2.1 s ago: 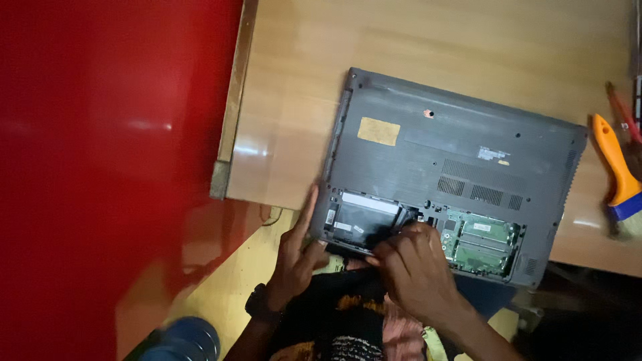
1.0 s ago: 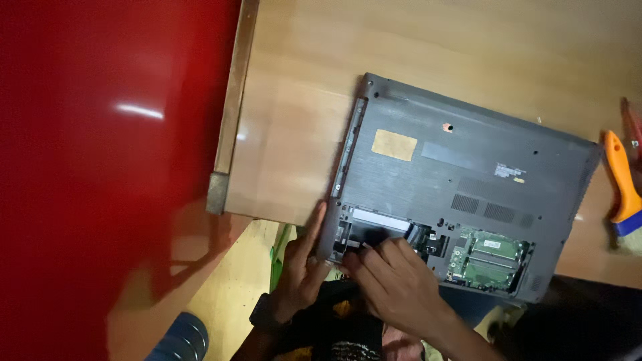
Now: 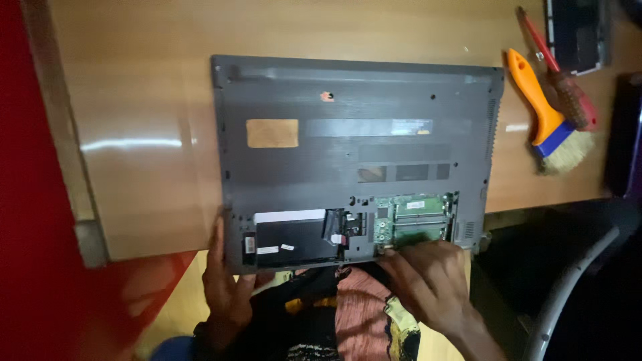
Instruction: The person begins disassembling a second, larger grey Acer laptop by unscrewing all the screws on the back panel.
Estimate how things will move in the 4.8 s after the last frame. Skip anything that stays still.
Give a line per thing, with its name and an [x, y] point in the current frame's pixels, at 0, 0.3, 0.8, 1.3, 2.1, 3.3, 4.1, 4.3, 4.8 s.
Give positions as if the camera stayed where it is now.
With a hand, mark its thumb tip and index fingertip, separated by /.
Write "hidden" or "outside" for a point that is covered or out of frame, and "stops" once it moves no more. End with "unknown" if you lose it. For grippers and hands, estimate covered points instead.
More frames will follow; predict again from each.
grey laptop: [356, 160] [349, 162] [352, 161] [353, 161] [350, 163] [388, 161] [379, 159] [373, 179] [408, 169]
left hand: [252, 272]/[220, 227] [244, 265]/[208, 230] stops
right hand: [384, 268]/[391, 258] [392, 268]/[401, 256] [409, 266]/[406, 252] [417, 272]/[408, 256] [428, 276]/[425, 246] [465, 280]/[491, 235] [473, 290]/[498, 218] [524, 241]/[542, 163] [526, 195]/[538, 134]

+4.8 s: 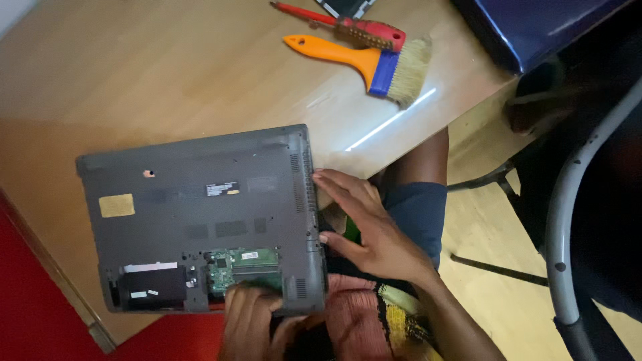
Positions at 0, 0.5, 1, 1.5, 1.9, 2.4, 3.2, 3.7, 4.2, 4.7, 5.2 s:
grey laptop: [204, 223] [218, 213] [217, 218] [211, 214] [188, 245] [182, 250] [191, 235] [194, 231] [197, 231] [188, 235] [212, 235]
left hand: [300, 316]/[285, 309] [305, 311]/[286, 308] [301, 314]/[287, 308] [258, 329]/[243, 320] outside/[212, 341] outside/[211, 349] [87, 226]/[78, 205] [86, 224]/[78, 218] [91, 226]/[76, 225] [79, 224]/[66, 232] [101, 253]/[91, 261]
right hand: [321, 240]/[316, 182] [331, 232]/[323, 176] [329, 225]/[317, 190] [279, 269]/[313, 217] [275, 303]/[297, 247] [266, 296]/[286, 257] [277, 278]/[293, 248] [283, 273]/[298, 245] [284, 268]/[296, 247] [271, 272]/[296, 242] [324, 240]/[337, 214]

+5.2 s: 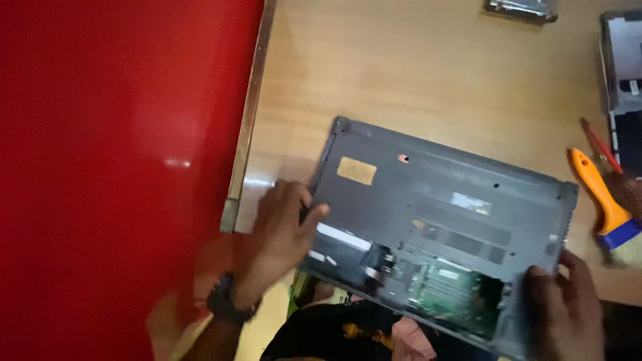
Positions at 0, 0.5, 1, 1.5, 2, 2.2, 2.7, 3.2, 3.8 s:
grey laptop: [433, 233] [450, 226] [462, 239] [453, 234] [455, 234] [453, 235] [450, 234] [453, 239] [433, 232]
left hand: [325, 211]/[305, 215] [358, 271]/[340, 257] [365, 287]/[350, 276] [361, 297]/[347, 285] [360, 279]/[353, 258] [351, 270]/[347, 247] [346, 272]/[340, 238] [349, 282]/[337, 239] [341, 297]/[338, 265]
right hand: [540, 276]/[544, 255] [547, 224]/[568, 200] [562, 247]/[582, 223] unknown

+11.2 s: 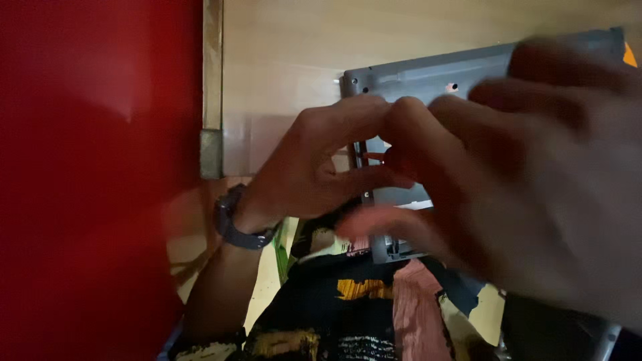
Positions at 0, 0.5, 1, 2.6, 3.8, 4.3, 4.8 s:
screwdriver with red shaft and brown handle: [383, 157] [373, 155] [366, 153] [373, 157] [385, 155] [378, 154] [381, 163]
left hand: [404, 193]/[415, 137] [403, 176]/[401, 139] [393, 180]/[414, 140] [402, 174]/[399, 117] [409, 181]/[413, 121] [413, 181]/[412, 117] [411, 179]/[402, 128]

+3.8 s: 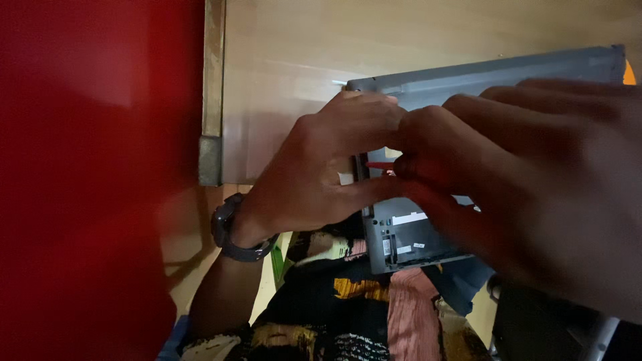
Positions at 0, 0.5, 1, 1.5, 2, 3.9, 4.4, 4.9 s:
screwdriver with red shaft and brown handle: [391, 166] [385, 166] [382, 167] [389, 169] [389, 170] hidden [496, 170] [487, 162]
left hand: [414, 194]/[422, 134] [420, 196]/[421, 130] [418, 193]/[410, 141] [404, 186]/[424, 140] [416, 185]/[432, 146] [352, 160]/[354, 163] [347, 158]/[348, 168] [349, 161]/[348, 172]

